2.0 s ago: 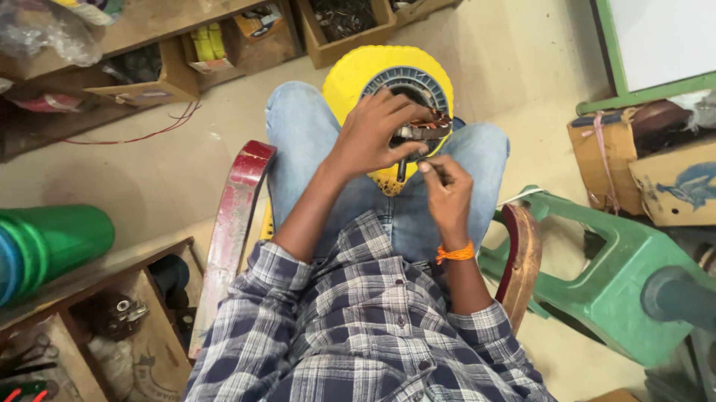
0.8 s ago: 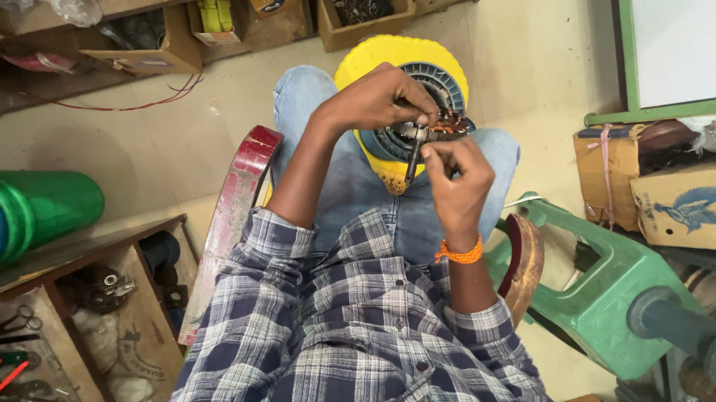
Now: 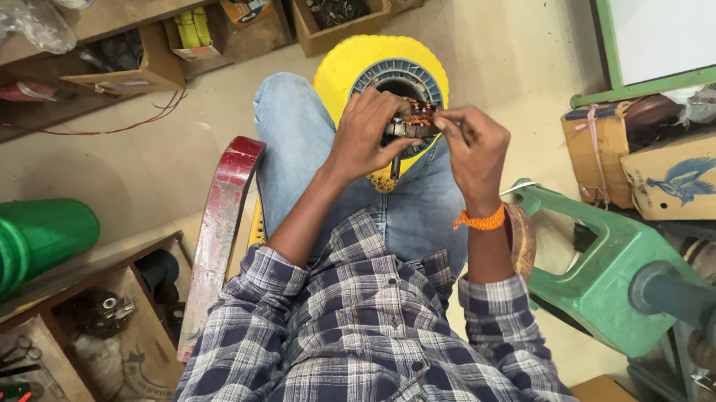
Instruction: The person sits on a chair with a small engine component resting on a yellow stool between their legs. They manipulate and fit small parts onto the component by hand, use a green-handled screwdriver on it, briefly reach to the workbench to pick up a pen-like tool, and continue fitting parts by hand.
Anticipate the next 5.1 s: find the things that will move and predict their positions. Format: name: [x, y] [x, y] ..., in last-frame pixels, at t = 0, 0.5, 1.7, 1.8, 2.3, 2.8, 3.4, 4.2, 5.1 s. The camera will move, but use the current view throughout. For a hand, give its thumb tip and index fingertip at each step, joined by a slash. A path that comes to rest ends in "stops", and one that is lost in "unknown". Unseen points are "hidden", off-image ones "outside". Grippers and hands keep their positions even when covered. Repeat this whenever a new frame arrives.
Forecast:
left hand: [419, 147]/[405, 114] [423, 112]/[426, 104] [424, 142]/[407, 113] [425, 129]/[406, 114] [400, 123]/[409, 113] [421, 149]/[424, 110] [423, 139]/[423, 101] [404, 123]/[413, 107] [419, 140]/[426, 109]
right hand: [439, 119]/[443, 115] [429, 96]/[438, 96] [431, 109]/[435, 107] [428, 103]/[433, 97] [415, 137]/[420, 132] [428, 164]/[429, 164] [437, 89]/[442, 90] [407, 151]/[413, 154] [441, 97]/[444, 97]

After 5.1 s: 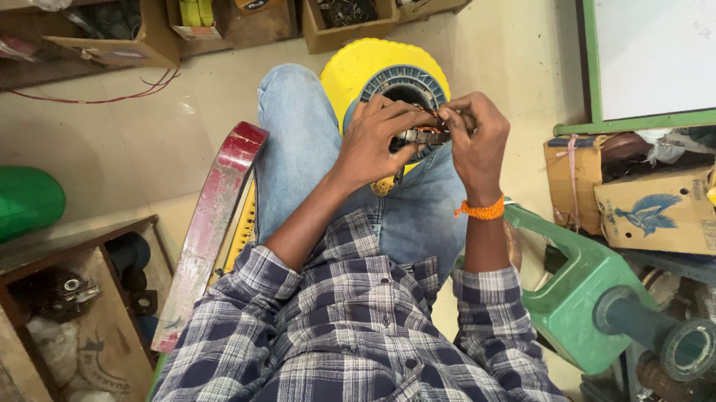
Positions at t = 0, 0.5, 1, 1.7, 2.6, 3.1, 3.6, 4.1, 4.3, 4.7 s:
left hand: [422, 147]/[432, 117] [421, 126]/[432, 115] [419, 154]/[414, 121] [433, 141]/[417, 111] [409, 132]/[414, 117] [430, 151]/[414, 120] [436, 116]/[434, 100] [407, 126]/[419, 115] [410, 149]/[408, 122] [424, 150]/[414, 118]
right hand: [447, 109]/[450, 108] [429, 122]/[436, 120] [413, 168]/[417, 177] [441, 104]/[444, 103] [404, 165]/[410, 166] [460, 131]/[467, 131] [441, 93]/[444, 88] [410, 155]/[419, 153] [402, 172]/[411, 175] [462, 157]/[464, 154]

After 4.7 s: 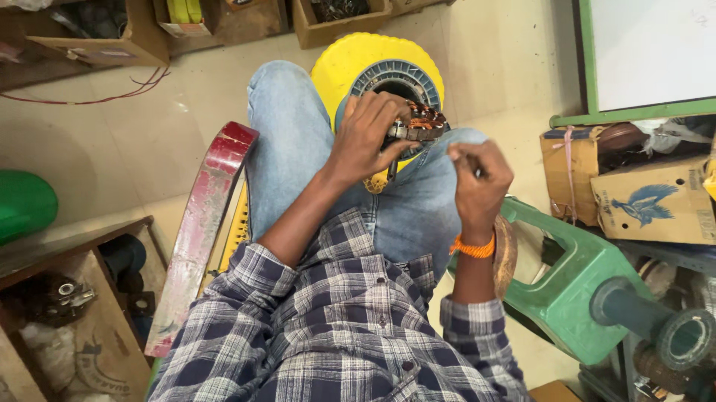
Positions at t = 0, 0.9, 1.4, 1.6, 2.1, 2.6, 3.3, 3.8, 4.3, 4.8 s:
left hand: [416, 146]/[404, 114] [405, 119]/[413, 108] [409, 151]/[409, 114] [418, 149]/[408, 110] [432, 128]/[411, 110] [401, 126]/[412, 114] [417, 150]/[417, 119] [423, 117]/[423, 104] [384, 112]/[396, 109] [397, 123]/[404, 121]
right hand: [454, 152]/[456, 149] [417, 130]/[424, 126] [411, 161]/[412, 165] [451, 158]/[453, 160] [430, 89]/[435, 94] [415, 143]/[419, 141] [456, 145]/[460, 143] [432, 100]/[437, 95] [411, 141]/[418, 143] [430, 126]/[431, 130]

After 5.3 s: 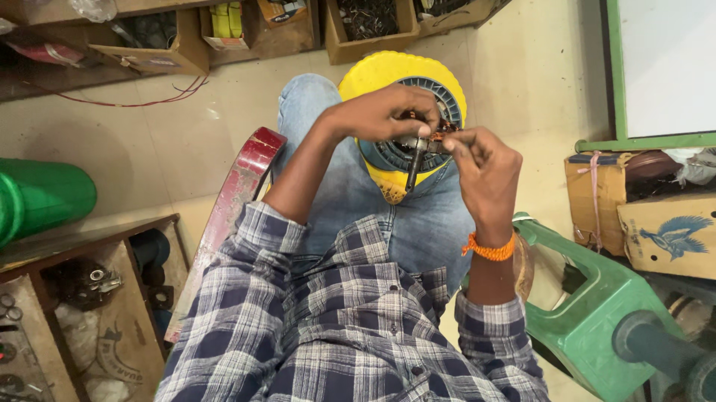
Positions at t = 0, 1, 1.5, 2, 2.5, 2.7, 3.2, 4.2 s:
left hand: [428, 140]/[432, 131] [421, 132]/[427, 125] [446, 167]/[448, 137] [435, 152]/[441, 118] [433, 126]/[442, 118] [420, 130]/[429, 123] [416, 139]/[423, 121] [424, 154]/[427, 126]
right hand: [451, 140]/[452, 140] [420, 168]/[423, 168] [470, 172]/[473, 171] [459, 118]/[457, 111] [441, 120]/[450, 119] [425, 145]/[432, 146] [413, 160]/[417, 157] [462, 162]/[461, 159]

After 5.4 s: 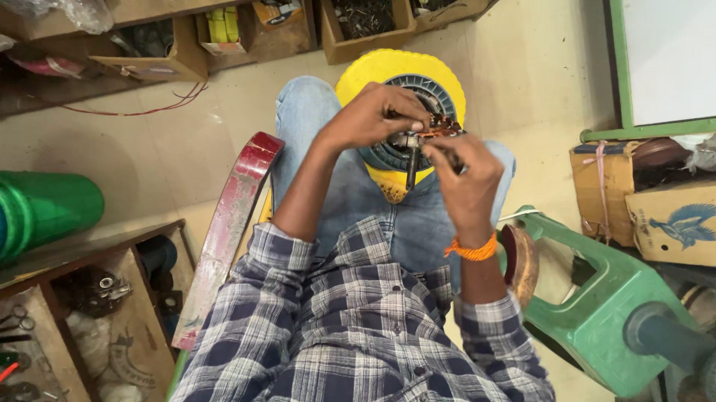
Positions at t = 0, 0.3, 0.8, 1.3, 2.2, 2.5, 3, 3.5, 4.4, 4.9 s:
left hand: [416, 129]/[427, 119] [418, 129]/[429, 116] [437, 158]/[445, 127] [441, 126]/[437, 97] [417, 130]/[425, 113] [429, 150]/[435, 119] [438, 132]/[435, 102] [415, 122]/[425, 114] [426, 147]/[420, 117] [430, 148]/[421, 118]
right hand: [427, 148]/[435, 142] [418, 164]/[420, 166] [464, 158]/[470, 152] [454, 105]/[460, 102] [413, 155]/[414, 159] [455, 167]/[457, 162] [445, 107]/[448, 101] [426, 133]/[433, 126] [458, 146]/[464, 139] [461, 113]/[467, 108]

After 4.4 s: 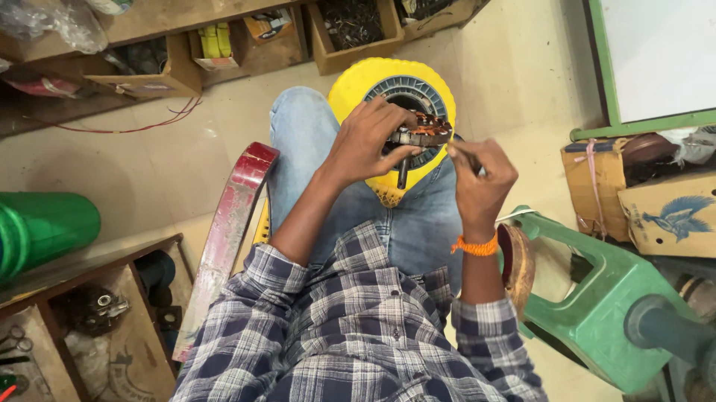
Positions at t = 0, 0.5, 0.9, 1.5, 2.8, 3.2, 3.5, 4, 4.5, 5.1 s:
left hand: [418, 152]/[411, 122] [423, 153]/[412, 124] [425, 160]/[411, 124] [416, 152]/[413, 124] [418, 155]/[409, 125] [424, 152]/[411, 122] [426, 151]/[411, 120] [425, 146]/[410, 121] [418, 120]/[424, 114] [413, 156]/[416, 124]
right hand: [450, 150]/[455, 143] [451, 118]/[456, 113] [440, 190]/[441, 185] [451, 120]/[457, 117] [434, 174]/[432, 173] [454, 125]/[459, 125] [450, 127]/[453, 124] [444, 103]/[445, 101] [428, 119]/[436, 115] [421, 167]/[422, 172]

